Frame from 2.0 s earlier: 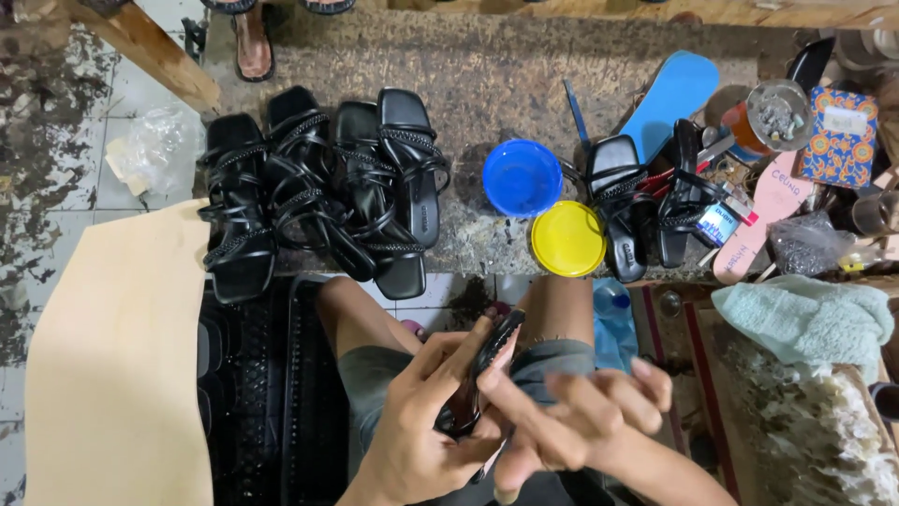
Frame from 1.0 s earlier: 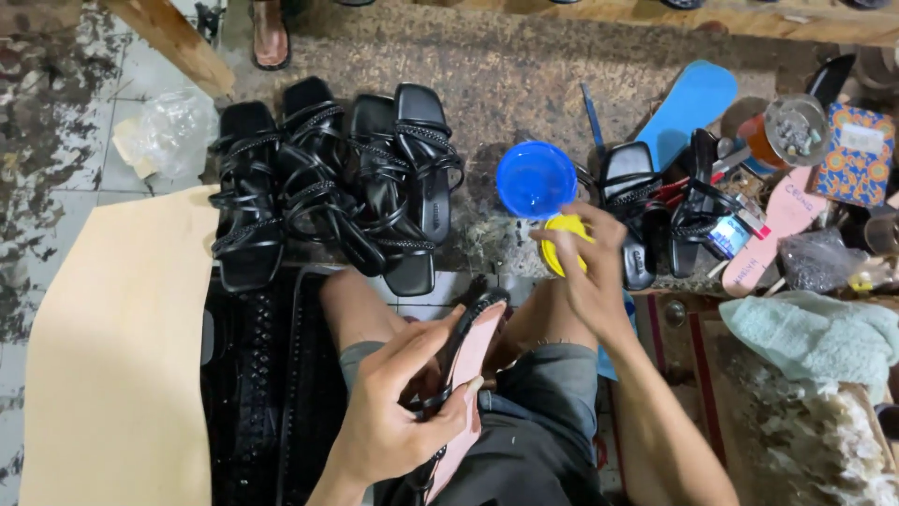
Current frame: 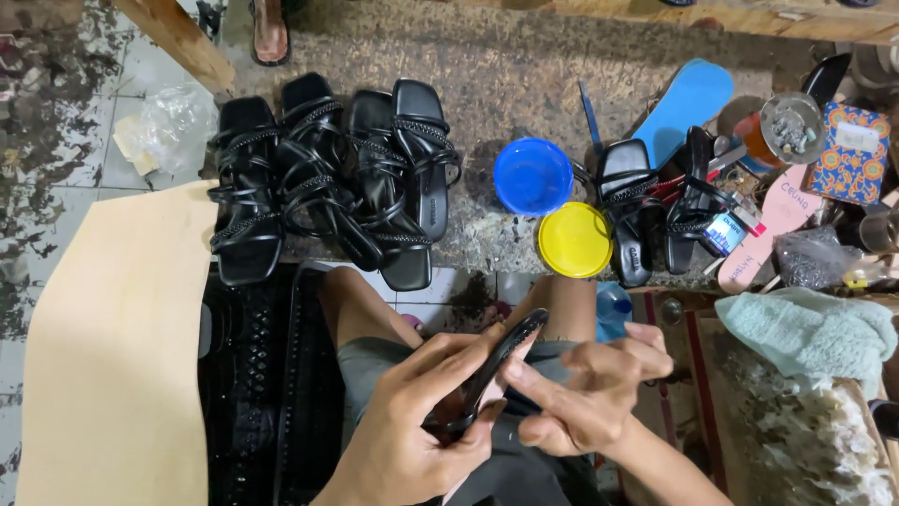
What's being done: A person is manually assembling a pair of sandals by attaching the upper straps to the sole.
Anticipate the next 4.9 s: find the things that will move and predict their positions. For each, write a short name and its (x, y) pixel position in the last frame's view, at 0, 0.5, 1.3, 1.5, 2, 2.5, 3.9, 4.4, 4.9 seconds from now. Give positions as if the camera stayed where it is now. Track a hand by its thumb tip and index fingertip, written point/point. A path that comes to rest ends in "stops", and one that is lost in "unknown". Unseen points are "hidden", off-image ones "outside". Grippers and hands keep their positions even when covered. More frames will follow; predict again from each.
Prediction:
black strappy sandal with pink underside: (475, 405) (465, 408) (449, 380) (444, 381) (495, 395) (503, 399) (496, 392) (477, 364) (436, 334)
left hand: (489, 405)/(506, 336) (486, 397)/(499, 315) (430, 339)/(417, 373) (423, 348)/(408, 385) (466, 376)/(476, 392) (480, 396)/(468, 422) (472, 378)/(467, 405) (421, 339)/(426, 349) (394, 340)/(399, 347)
right hand: (527, 427)/(517, 354) (509, 423)/(498, 364) (520, 201)/(528, 184) (540, 207)/(542, 201) (529, 422)/(516, 352) (533, 436)/(531, 370) (517, 459)/(516, 399) (565, 310)/(593, 225) (538, 234)/(548, 189)

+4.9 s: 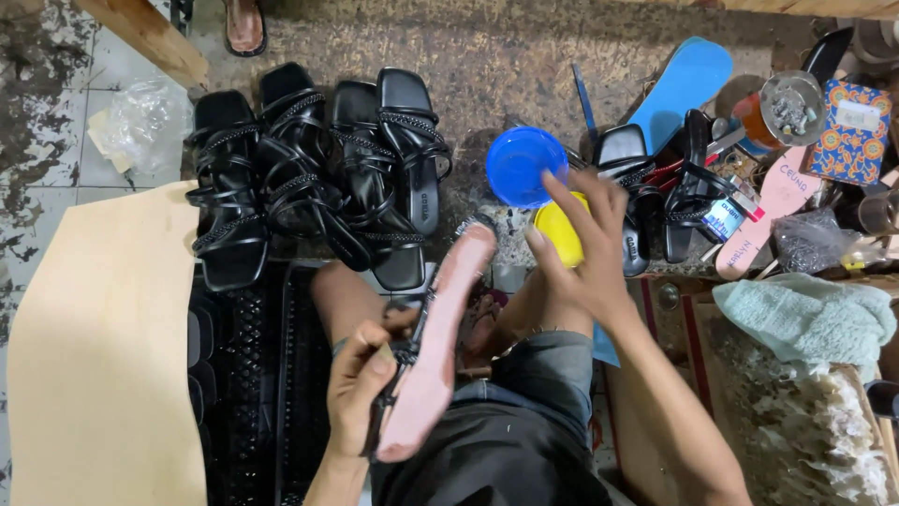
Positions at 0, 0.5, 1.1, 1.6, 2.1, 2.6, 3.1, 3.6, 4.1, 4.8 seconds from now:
black strappy sandal with pink underside: (430, 344) (433, 366) (499, 390) (509, 395) (508, 394) (511, 393) (513, 393) (512, 393) (454, 380) (495, 383)
left hand: (385, 353)/(391, 359) (401, 376)/(400, 395) (462, 431)/(453, 440) (478, 442)/(461, 455) (472, 439)/(452, 450) (482, 434)/(466, 449) (484, 431)/(462, 446) (474, 426)/(453, 445) (409, 400)/(406, 423) (447, 415)/(445, 425)
right hand: (534, 235)/(543, 187) (536, 218)/(526, 221) (519, 455)/(509, 368) (548, 453)/(520, 384) (529, 487)/(509, 409) (525, 486)/(519, 409) (533, 489)/(519, 422) (554, 417)/(548, 351) (513, 199)/(526, 177) (544, 459)/(499, 396)

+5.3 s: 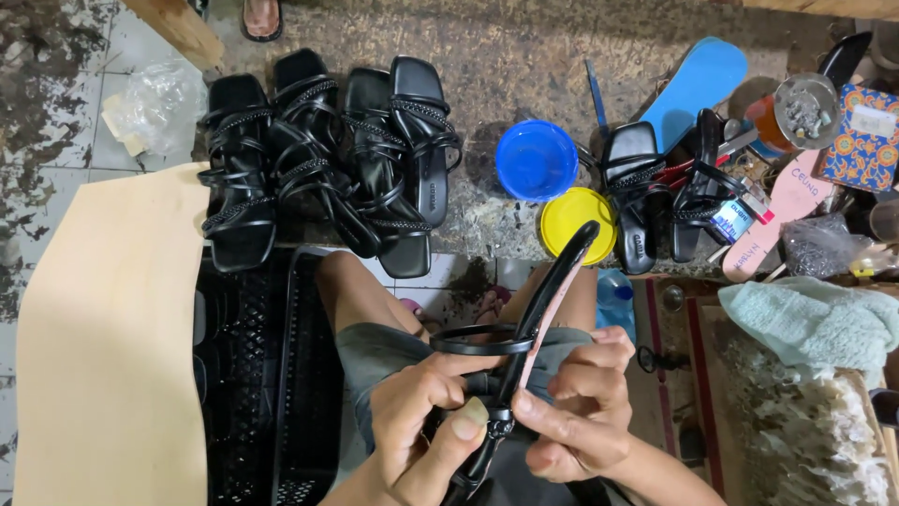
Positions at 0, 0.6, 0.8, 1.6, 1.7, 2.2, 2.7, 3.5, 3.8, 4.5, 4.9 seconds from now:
black strappy sandal with pink underside: (514, 371) (492, 361) (466, 350) (501, 352) (509, 356) (510, 363) (516, 374) (512, 357) (513, 356) (507, 350) (507, 352)
left hand: (477, 408)/(464, 421) (453, 377)/(448, 392) (429, 360)/(430, 379) (458, 390)/(443, 387) (468, 399)/(451, 396) (469, 411)/(453, 409) (482, 415)/(461, 420) (479, 390)/(469, 394) (481, 394)/(471, 397) (479, 376)/(470, 377) (480, 371)/(471, 377)
right hand: (547, 455)/(516, 398) (544, 411)/(539, 372) (549, 220)/(550, 195) (553, 453)/(521, 388) (538, 465)/(506, 394) outside/(502, 429) (538, 469)/(516, 403) (537, 481)/(506, 412) (544, 483)/(511, 408) (524, 505)/(511, 423) (524, 499)/(509, 430)

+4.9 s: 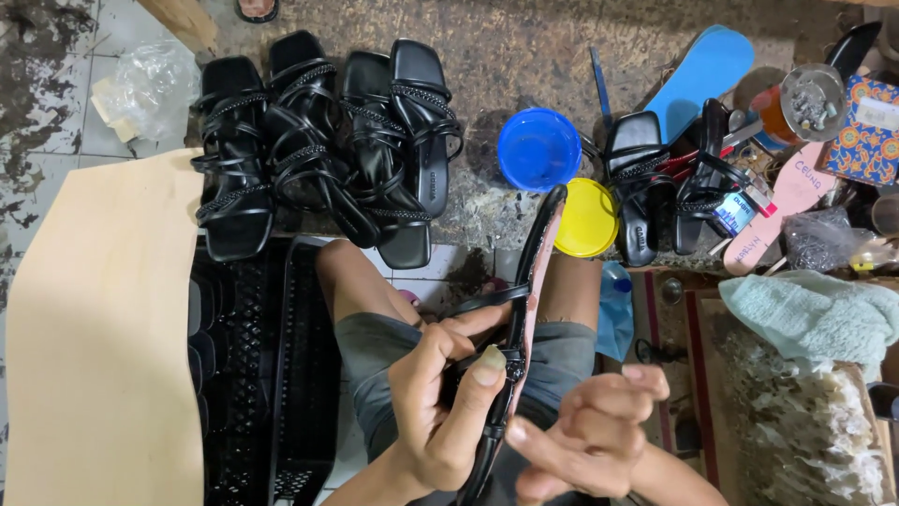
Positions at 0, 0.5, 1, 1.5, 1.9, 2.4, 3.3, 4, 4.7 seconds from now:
black strappy sandal with pink underside: (515, 342) (526, 342) (481, 328) (460, 314) (493, 319) (492, 323) (497, 322) (461, 300) (482, 300)
left hand: (488, 361)/(477, 367) (498, 364)/(485, 371) (445, 317)/(448, 335) (416, 307)/(426, 328) (457, 308)/(464, 330) (468, 317)/(460, 342) (472, 297)/(475, 325) (414, 343)/(429, 282) (454, 303)/(463, 277)
right hand: (529, 491)/(515, 421) (547, 490)/(515, 424) (557, 284)/(552, 251) (538, 195)/(539, 190) (527, 448)/(496, 380) (508, 452)/(488, 393) (504, 491)/(481, 427) (523, 186)/(536, 166) (494, 450)/(463, 386)

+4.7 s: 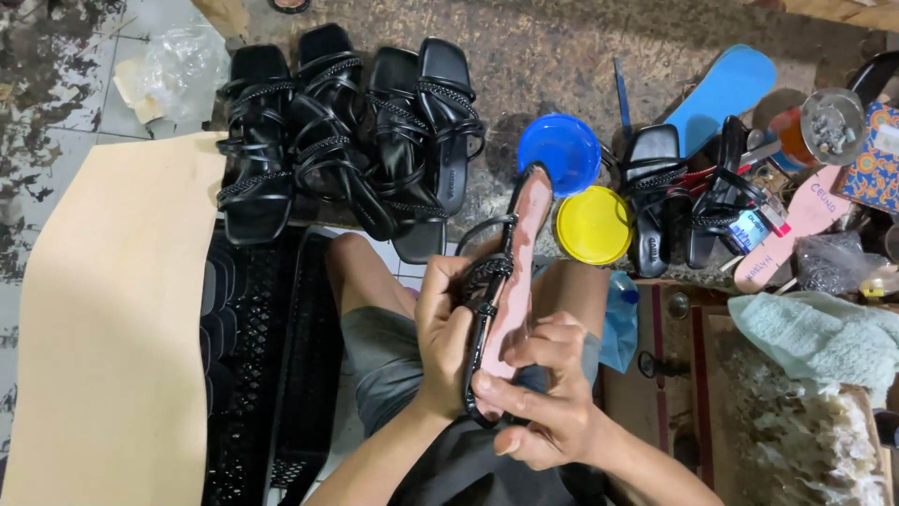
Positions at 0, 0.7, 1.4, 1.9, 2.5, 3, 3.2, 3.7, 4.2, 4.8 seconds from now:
black strappy sandal with pink underside: (506, 295) (519, 314) (506, 314) (432, 296) (486, 295) (479, 314) (483, 321) (459, 320) (433, 292) (476, 295)
left hand: (478, 296)/(488, 272) (502, 295)/(511, 288) (486, 299)/(491, 290) (419, 280)/(424, 263) (472, 273)/(476, 264) (456, 282)/(517, 272) (448, 320)/(465, 317) (432, 289)/(504, 267) (427, 256)/(478, 257) (441, 270)/(454, 277)
right hand: (513, 443)/(483, 378) (512, 465)/(495, 400) (519, 366)/(517, 319) (533, 188)/(556, 171) (470, 415)/(467, 326) (557, 258)/(580, 246) (512, 380)/(514, 300) (509, 325)/(517, 257) (544, 186)/(564, 163) (459, 413)/(464, 319)

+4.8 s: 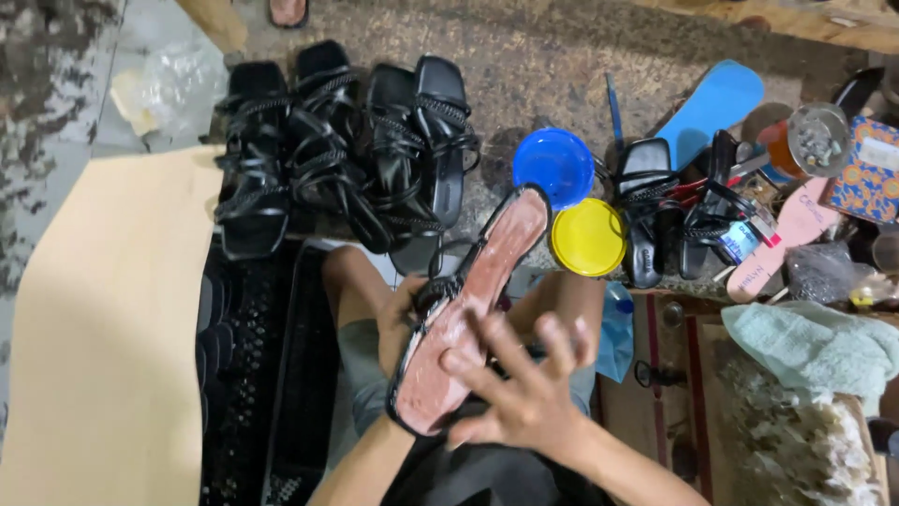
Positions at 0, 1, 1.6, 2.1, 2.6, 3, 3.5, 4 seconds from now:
black strappy sandal with pink underside: (466, 309) (432, 300) (452, 292) (456, 316) (452, 318) (444, 334) (432, 344) (436, 391)
left hand: (432, 285)/(444, 292) (385, 271)/(455, 285) (414, 274)/(482, 304) (418, 281)/(498, 258) (415, 271)/(499, 266) (426, 298)/(450, 319) (406, 318)/(443, 320) (352, 333)/(394, 312)
right hand: (452, 430)/(455, 336) (549, 205)/(561, 195) (452, 440)/(454, 359) (461, 415)/(461, 330) (493, 364)/(486, 290) (487, 373)/(497, 302) (578, 346)/(580, 296) (569, 384)/(549, 300)

